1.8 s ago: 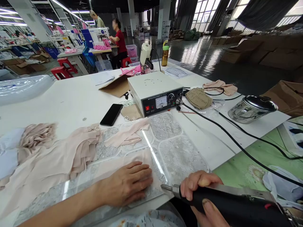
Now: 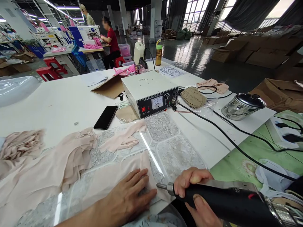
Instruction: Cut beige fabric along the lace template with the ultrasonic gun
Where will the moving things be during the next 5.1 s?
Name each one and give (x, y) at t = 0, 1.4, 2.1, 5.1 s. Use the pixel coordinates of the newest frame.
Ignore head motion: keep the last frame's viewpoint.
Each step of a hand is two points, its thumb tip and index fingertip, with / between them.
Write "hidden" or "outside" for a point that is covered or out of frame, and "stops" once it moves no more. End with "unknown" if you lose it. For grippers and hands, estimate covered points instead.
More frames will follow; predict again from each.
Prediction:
black ultrasonic cutting gun: (223, 201) (225, 198) (219, 191) hidden
large beige fabric panel: (118, 178) (119, 175) (116, 177) (68, 194)
small beige fabric piece: (123, 136) (123, 136) (123, 136) (148, 164)
left hand: (148, 203)/(157, 192) (147, 202)/(153, 183) (149, 202)/(154, 188) (143, 174)/(145, 172)
right hand: (196, 189)/(195, 187) (195, 187)/(193, 186) (191, 181)/(189, 179) unknown

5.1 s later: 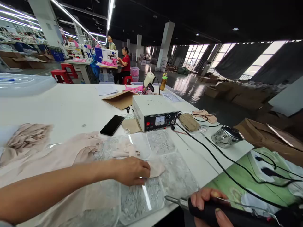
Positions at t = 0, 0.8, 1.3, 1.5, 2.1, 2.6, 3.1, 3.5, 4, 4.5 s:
black ultrasonic cutting gun: hidden (217, 205) (224, 206) (219, 206) (209, 198) (218, 208) (215, 214) (218, 210) (209, 190) (200, 179)
small beige fabric piece: (152, 169) (142, 179) (147, 196) (145, 195) (151, 188) (148, 205) (144, 196) (145, 194) (144, 190) (143, 188)
left hand: (144, 180)/(146, 179) (145, 180)/(143, 184) (141, 198)/(146, 190) (142, 182)/(142, 187) (146, 187)/(145, 193) (145, 202)/(143, 202) (135, 186)/(133, 194) (147, 183)/(153, 181) (146, 190)/(156, 179) (145, 188)/(154, 177)

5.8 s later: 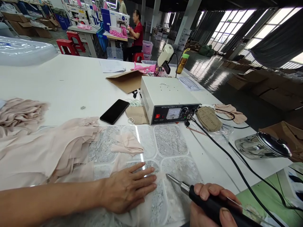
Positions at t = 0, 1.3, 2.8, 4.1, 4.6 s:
black ultrasonic cutting gun: (225, 211) (223, 210) (221, 209) (213, 203) (220, 212)
right hand: (223, 206)/(222, 197) (221, 206)/(221, 197) (221, 205)/(219, 199) (204, 194)/(205, 192) (213, 202)/(212, 201)

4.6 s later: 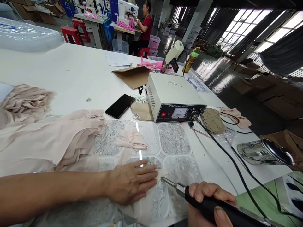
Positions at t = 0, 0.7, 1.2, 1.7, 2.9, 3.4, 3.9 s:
black ultrasonic cutting gun: (225, 211) (232, 219) (241, 225) outside outside stops
small beige fabric piece: (144, 199) (144, 200) (143, 202) (150, 183) (148, 185) (148, 185) (147, 182)
left hand: (147, 196)/(157, 183) (147, 197)/(157, 183) (137, 204)/(144, 199) (146, 193)/(151, 190) (141, 200)/(154, 193) (140, 198)/(157, 194) (143, 201)/(160, 197)
right hand: (218, 201)/(216, 200) (225, 211)/(222, 205) (212, 199)/(213, 193) (227, 216)/(229, 210) outside unknown

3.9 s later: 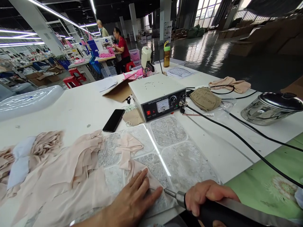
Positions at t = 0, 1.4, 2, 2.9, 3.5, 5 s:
black ultrasonic cutting gun: (232, 216) (211, 200) (204, 197) (207, 191) (203, 188) (191, 180)
right hand: (212, 212)/(211, 202) (199, 196)/(197, 191) (188, 191)/(188, 187) (181, 181)/(182, 179) (180, 178)/(180, 176) (171, 172)/(173, 174)

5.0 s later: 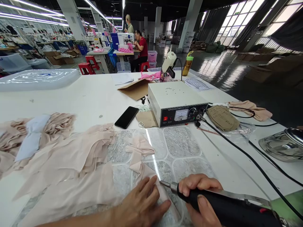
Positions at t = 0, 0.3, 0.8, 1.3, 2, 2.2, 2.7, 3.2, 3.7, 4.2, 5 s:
black ultrasonic cutting gun: (227, 206) (226, 201) (232, 211) (233, 214) outside outside outside outside outside outside outside
small beige fabric piece: (155, 187) (156, 187) (158, 190) (157, 189) (151, 185) (154, 189) (159, 190) (171, 194) (167, 191) (166, 183) (165, 180)
left hand: (160, 210)/(170, 201) (160, 210)/(170, 202) (160, 209)/(171, 201) (160, 209)/(171, 201) (154, 203)/(167, 195) (148, 183)/(160, 181) (154, 182)/(157, 180) (174, 197)/(175, 198) (175, 191)/(174, 196) (174, 205)/(176, 205) (174, 205)/(175, 207)
right hand: (201, 191)/(201, 192) (200, 187)/(200, 186) (208, 195)/(206, 193) (210, 200)/(207, 196) outside/(233, 223) outside/(230, 223) (250, 226)/(249, 217) outside outside outside outside

